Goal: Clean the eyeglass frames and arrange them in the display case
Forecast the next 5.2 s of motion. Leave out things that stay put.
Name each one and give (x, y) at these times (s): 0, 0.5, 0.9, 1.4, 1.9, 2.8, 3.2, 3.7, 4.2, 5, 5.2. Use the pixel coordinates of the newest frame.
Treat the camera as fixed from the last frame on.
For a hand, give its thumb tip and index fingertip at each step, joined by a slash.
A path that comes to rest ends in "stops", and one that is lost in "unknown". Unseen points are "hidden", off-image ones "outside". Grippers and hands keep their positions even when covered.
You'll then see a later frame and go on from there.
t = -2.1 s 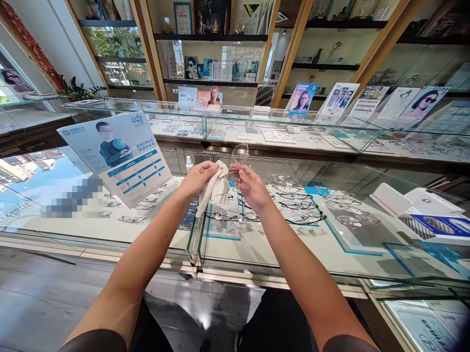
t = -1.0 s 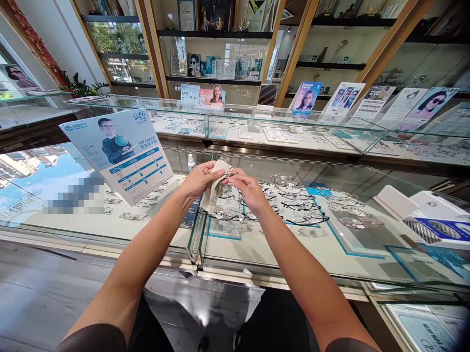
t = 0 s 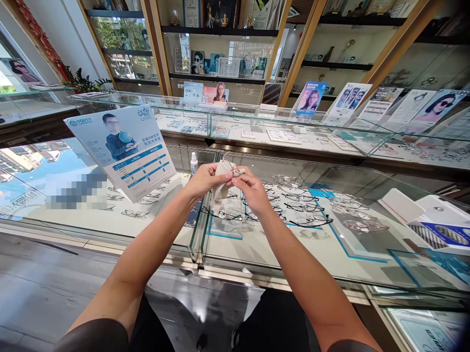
beige cleaning cloth: (222, 179) (222, 193) (220, 184) (218, 195) (228, 199) (234, 191) (233, 192) (227, 200) (224, 202) (233, 192) (223, 198)
thin rose-gold eyeglasses: (231, 172) (232, 173) (232, 174) (246, 168) (243, 168) (246, 167) (244, 167) (243, 168) (242, 170) (246, 167) (241, 170)
left hand: (236, 177)/(233, 175) (228, 162)/(227, 178) (236, 171)/(229, 175) (232, 167)/(232, 181) (241, 177)/(239, 189) (250, 187)/(248, 182) (247, 183)/(246, 182) (239, 172)/(241, 181) (241, 174)/(240, 180) (244, 180)/(244, 183) (240, 174)/(238, 178)
right hand: (231, 178)/(228, 186) (228, 180)/(226, 189) (228, 183)/(226, 192) (248, 167)/(241, 174) (245, 168)/(239, 173) (247, 166)/(240, 171) (244, 168)/(235, 173) (241, 171)/(232, 173) (239, 172)/(230, 173) (242, 169)/(233, 169) (238, 173)/(229, 171)

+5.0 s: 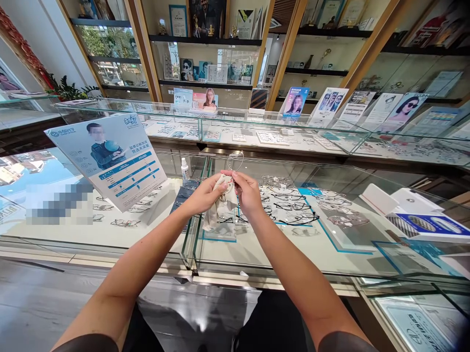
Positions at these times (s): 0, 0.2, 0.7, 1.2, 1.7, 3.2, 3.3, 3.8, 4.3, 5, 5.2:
beige cleaning cloth: (222, 196) (213, 202) (209, 204) (184, 162) (187, 166) (181, 113) (180, 111) (181, 113) (184, 111) (187, 114) (187, 114)
thin rose-gold eyeglasses: (234, 171) (229, 174) (230, 173) (239, 167) (222, 176) (235, 100) (233, 99) (234, 97) (236, 96) (239, 100) (239, 100)
left hand: (232, 183)/(233, 186) (228, 178)/(228, 182) (230, 181)/(231, 185) (195, 156)/(196, 157) (222, 180)/(217, 157) (224, 110)/(197, 84) (224, 111)/(199, 84) (218, 108)/(199, 84) (221, 109)/(203, 84) (226, 113)/(203, 86) (224, 114)/(202, 87)
right hand: (230, 172)/(221, 173) (226, 177)/(218, 175) (226, 175)/(219, 174) (242, 166)/(236, 173) (230, 177)/(227, 188) (246, 114)/(265, 94) (248, 114)/(268, 93) (258, 113)/(268, 80) (257, 111)/(269, 84) (260, 118)/(272, 92) (260, 118)/(272, 92)

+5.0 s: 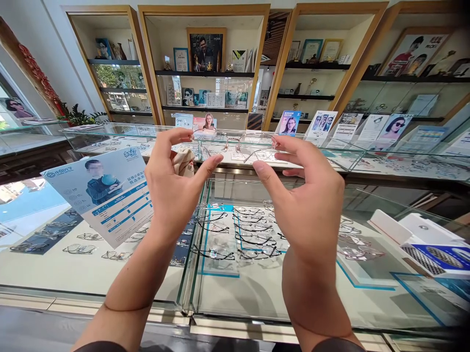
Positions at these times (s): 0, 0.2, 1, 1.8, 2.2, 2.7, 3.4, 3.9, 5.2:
beige cleaning cloth: (184, 161) (184, 161) (186, 161) (182, 164) (184, 166) (188, 163) (194, 162) (191, 169) (188, 227)
thin rose-gold eyeglasses: (235, 147) (236, 146) (236, 145) (227, 141) (229, 144) (231, 141) (232, 146) (229, 147) (207, 191)
left hand: (223, 159)/(200, 136) (221, 158)/(198, 136) (223, 155)/(201, 133) (222, 158)/(185, 126) (222, 160)/(182, 128) (221, 153)/(191, 128) (229, 156)/(199, 129) (224, 157)/(188, 134) (221, 173)/(231, 172)
right hand: (258, 163)/(268, 139) (257, 163)/(268, 139) (262, 163)/(269, 139) (266, 159)/(265, 139) (281, 151)/(268, 136) (283, 147)/(275, 143) (284, 146)/(268, 140) (273, 145)/(267, 149) (228, 183)/(215, 180)

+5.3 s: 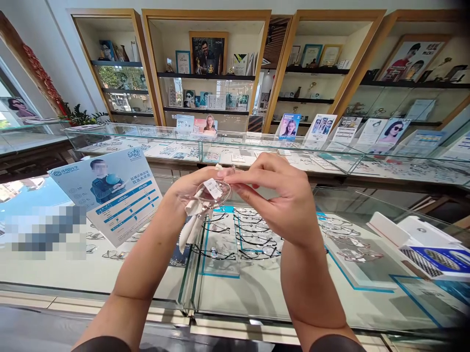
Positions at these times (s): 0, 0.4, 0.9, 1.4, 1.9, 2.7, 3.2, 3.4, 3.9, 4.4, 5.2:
beige cleaning cloth: (192, 221) (197, 200) (186, 194) (198, 204) (204, 209) (209, 217) (206, 208) (198, 198) (203, 201) (204, 202) (209, 206)
thin rose-gold eyeglasses: (213, 190) (215, 183) (216, 227) (212, 251) (212, 251) (216, 249) stops
black-rimmed eyeglasses: hidden hidden hidden hidden hidden (210, 221) (218, 217) (213, 203) (220, 202) (219, 202) (224, 202)
left hand: (225, 174)/(228, 176) (217, 157)/(211, 166) (197, 200)/(195, 200) (203, 211)/(203, 212) (207, 214)/(206, 215) (209, 222)/(209, 225) (214, 214)/(213, 215) (212, 198)/(210, 200) (220, 201)/(218, 200) (219, 200)/(216, 201) (221, 203)/(220, 206)
right hand: (232, 182)/(222, 182) (239, 177)/(237, 182) (226, 209)/(226, 213) (213, 228)/(214, 233) (209, 232)/(211, 237) (212, 232)/(213, 237) (235, 200)/(238, 206) (231, 200)/(233, 209) (223, 203)/(223, 206) (224, 201)/(224, 206) (228, 200)/(242, 185)

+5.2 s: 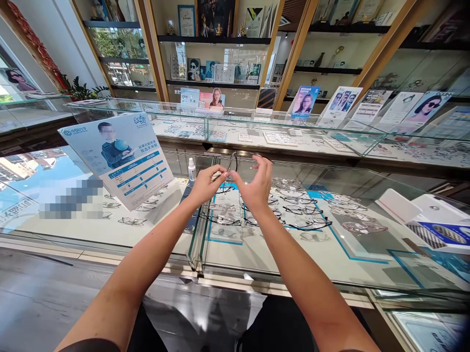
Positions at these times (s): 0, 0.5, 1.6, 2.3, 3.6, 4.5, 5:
beige cleaning cloth: (217, 176) (217, 175) (214, 172) (180, 165) hidden (184, 189) (184, 189)
black-rimmed eyeglasses: (232, 170) (238, 168) (228, 170) (244, 166) (241, 167) (224, 177) (237, 167)
small clear spray bottle: (192, 169) (192, 169) (192, 169) (192, 169) (197, 163) (212, 174) (218, 177)
left hand: (228, 173)/(227, 177) (230, 172)/(228, 176) (230, 171)/(227, 173) (188, 164)/(186, 166) (203, 167)/(203, 168) (215, 160)/(211, 177) (225, 173)/(216, 185)
right hand: (236, 171)/(251, 156) (246, 174)/(253, 153) (221, 180)/(221, 171) (232, 174)/(230, 168) (229, 176)/(227, 176) (219, 183)/(215, 188) (230, 171)/(224, 175)

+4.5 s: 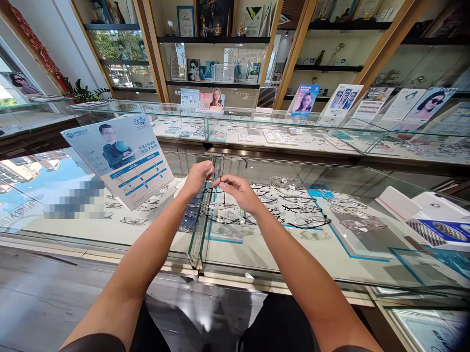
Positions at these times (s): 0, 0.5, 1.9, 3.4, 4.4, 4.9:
beige cleaning cloth: (180, 189) (180, 189) (180, 189) (212, 191) (216, 195) (220, 195)
black-rimmed eyeglasses: (222, 176) (235, 167) (237, 168) (241, 165) stops
small clear spray bottle: (209, 173) (215, 176) (182, 166) stops
left hand: (213, 160)/(210, 177) (224, 172)/(215, 185) (185, 172)/(179, 164) (222, 170)/(222, 178) (230, 181)/(230, 187) (234, 186)/(236, 185)
right hand: (218, 182)/(213, 188) (228, 171)/(223, 174) (229, 171)/(224, 174) (237, 165)/(232, 167) (233, 167)/(227, 171) (235, 169)/(229, 171)

